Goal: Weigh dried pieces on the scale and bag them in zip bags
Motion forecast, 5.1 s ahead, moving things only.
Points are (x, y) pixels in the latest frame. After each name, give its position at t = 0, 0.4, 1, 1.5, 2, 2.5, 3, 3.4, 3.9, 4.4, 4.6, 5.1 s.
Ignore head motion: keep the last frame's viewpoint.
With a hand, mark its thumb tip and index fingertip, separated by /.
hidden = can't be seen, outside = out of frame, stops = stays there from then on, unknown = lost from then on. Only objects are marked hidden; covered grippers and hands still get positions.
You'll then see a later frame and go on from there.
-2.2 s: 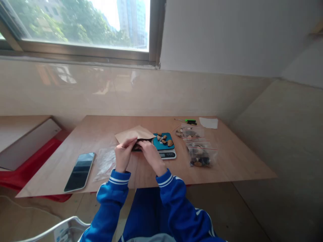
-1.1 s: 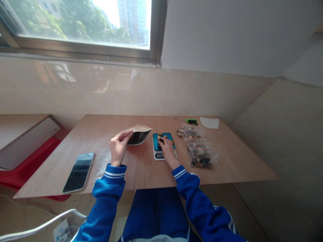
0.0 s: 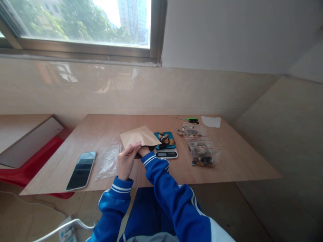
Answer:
brown kraft paper pouch: (139, 138) (138, 137) (138, 134) (139, 134) (140, 134) (139, 135) (139, 135) (136, 132) stops
clear zip bag with red seal: (107, 161) (107, 161) (107, 161) (107, 161) (107, 161) (107, 161) (107, 161) (107, 161) (107, 161) (111, 160) (112, 160) (128, 164)
single tan dried slice: hidden hidden hidden hidden hidden (180, 134) (178, 142) (178, 146) (186, 164) stops
left hand: (139, 148)/(140, 144) (139, 147)/(140, 143) (136, 138)/(137, 136) (134, 134)/(134, 131) (135, 135)/(134, 133) (135, 136)/(134, 133) (135, 137)/(134, 134) (138, 142)/(138, 140) (119, 159)/(122, 153) (121, 162)/(120, 160) (121, 162)/(121, 161) (131, 166)/(129, 165)

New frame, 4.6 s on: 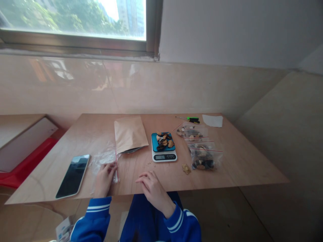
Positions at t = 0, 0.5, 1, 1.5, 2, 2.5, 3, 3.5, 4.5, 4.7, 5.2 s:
clear zip bag with red seal: (105, 165) (121, 171) (132, 167) (131, 168) (135, 167) (143, 165) (144, 162) (140, 164) (141, 168) (141, 169) (143, 166)
heap of dark and tan dried pieces: (165, 141) (165, 141) (165, 141) (165, 141) (164, 141) (164, 141) (151, 153) (142, 166) (142, 170) (143, 170) (144, 167)
left hand: (116, 166)/(117, 164) (125, 172)/(124, 170) (136, 174)/(137, 165) (122, 168)/(121, 161) (127, 166)/(126, 157) (136, 161)/(136, 154) (140, 160)/(139, 152) (134, 161)/(134, 153) stops
right hand: (143, 183)/(135, 183) (128, 169)/(128, 163) (140, 165)/(132, 166) (159, 150)/(159, 141) (163, 148)/(160, 142) (162, 144)/(161, 141) (147, 158)/(142, 151) (167, 144)/(164, 134) (168, 141)/(168, 137) (165, 139)/(166, 135) (147, 152)/(143, 142)

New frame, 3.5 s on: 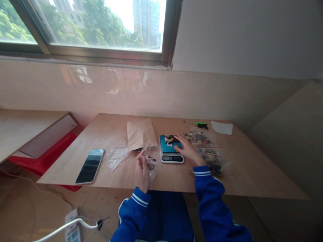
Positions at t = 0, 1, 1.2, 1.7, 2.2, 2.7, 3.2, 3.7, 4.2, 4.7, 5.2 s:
right hand: (174, 146)/(172, 137) (175, 143)/(175, 140) (173, 141)/(174, 138) (157, 150)/(154, 141) (166, 143)/(167, 136) (172, 142)/(170, 142) (171, 138)/(169, 136) (170, 141)/(169, 138) (174, 142)/(171, 140) (157, 145)/(154, 141) (165, 139)/(162, 137)

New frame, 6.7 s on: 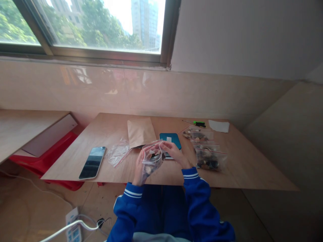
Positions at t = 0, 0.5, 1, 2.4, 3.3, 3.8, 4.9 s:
clear zip bag with red seal: (152, 158) (157, 154) (163, 158) (165, 159) (167, 158) (165, 160) (164, 161)
heap of dark and tan dried pieces: (152, 161) (157, 159) (166, 163) (166, 162) (170, 161) (166, 163) (167, 164)
left hand: (145, 151)/(151, 147) (148, 152)/(151, 152) (131, 149)/(137, 152) (143, 154)/(144, 154) (147, 158)/(146, 156) (144, 156)/(142, 155) (147, 155)/(146, 156)
right hand: (160, 145)/(156, 147) (166, 145)/(164, 145) (176, 148)/(172, 149) (188, 152)/(183, 154) (192, 151)/(187, 149) (190, 151)/(184, 151) (183, 151)/(180, 152)

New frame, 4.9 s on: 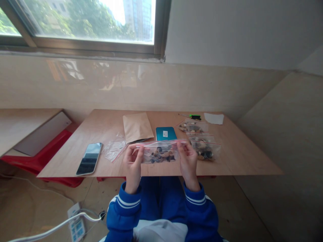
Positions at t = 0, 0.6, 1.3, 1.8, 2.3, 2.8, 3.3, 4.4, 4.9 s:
clear zip bag with red seal: (159, 153) (161, 153) (160, 156) (163, 158) (162, 158) (162, 159) (161, 160) (161, 159) (160, 157)
heap of dark and tan dried pieces: (162, 155) (163, 157) (162, 158) (163, 162) (162, 160) (162, 162) (162, 163) (161, 162) (161, 160)
left hand: (142, 148)/(142, 149) (143, 147)/(144, 147) (147, 149)/(146, 151) (155, 153)/(155, 152) (153, 151)/(153, 152) (157, 153)/(156, 155) (155, 153)/(155, 155) (157, 155)/(158, 154) (157, 152)/(157, 152)
right hand: (178, 142)/(175, 144) (180, 142)/(177, 141) (174, 146)/(172, 147) (169, 152)/(167, 152) (168, 150)/(167, 153) (168, 151)/(167, 152) (169, 152)/(166, 153) (166, 152)/(165, 153) (164, 150)/(163, 148)

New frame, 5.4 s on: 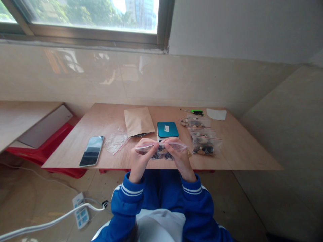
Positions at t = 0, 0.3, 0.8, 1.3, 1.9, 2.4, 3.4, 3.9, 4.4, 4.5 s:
brown kraft paper pouch: (139, 122) (139, 122) (139, 122) (139, 122) (139, 122) (139, 121) (145, 122) (146, 128) (145, 124) (145, 123)
clear zip bag with red seal: (161, 151) (161, 151) (162, 149) (175, 153) (213, 146) stops
heap of dark and tan dried pieces: (162, 153) (162, 153) (162, 152) (178, 156) (209, 149) (212, 148) stops
left hand: (158, 145)/(157, 145) (159, 145)/(158, 145) (159, 143)/(156, 144) (159, 143)/(166, 149) (141, 140)/(142, 138) (137, 132)/(140, 128) (140, 123)/(141, 120) (148, 140)/(151, 134) (145, 131)/(146, 126) (145, 128)/(146, 124)
right hand: (165, 144)/(164, 145) (165, 144)/(163, 144) (161, 143)/(160, 144) (180, 140)/(175, 142) (219, 148)/(228, 144) (197, 143)/(200, 138) (147, 133)/(143, 133) unknown

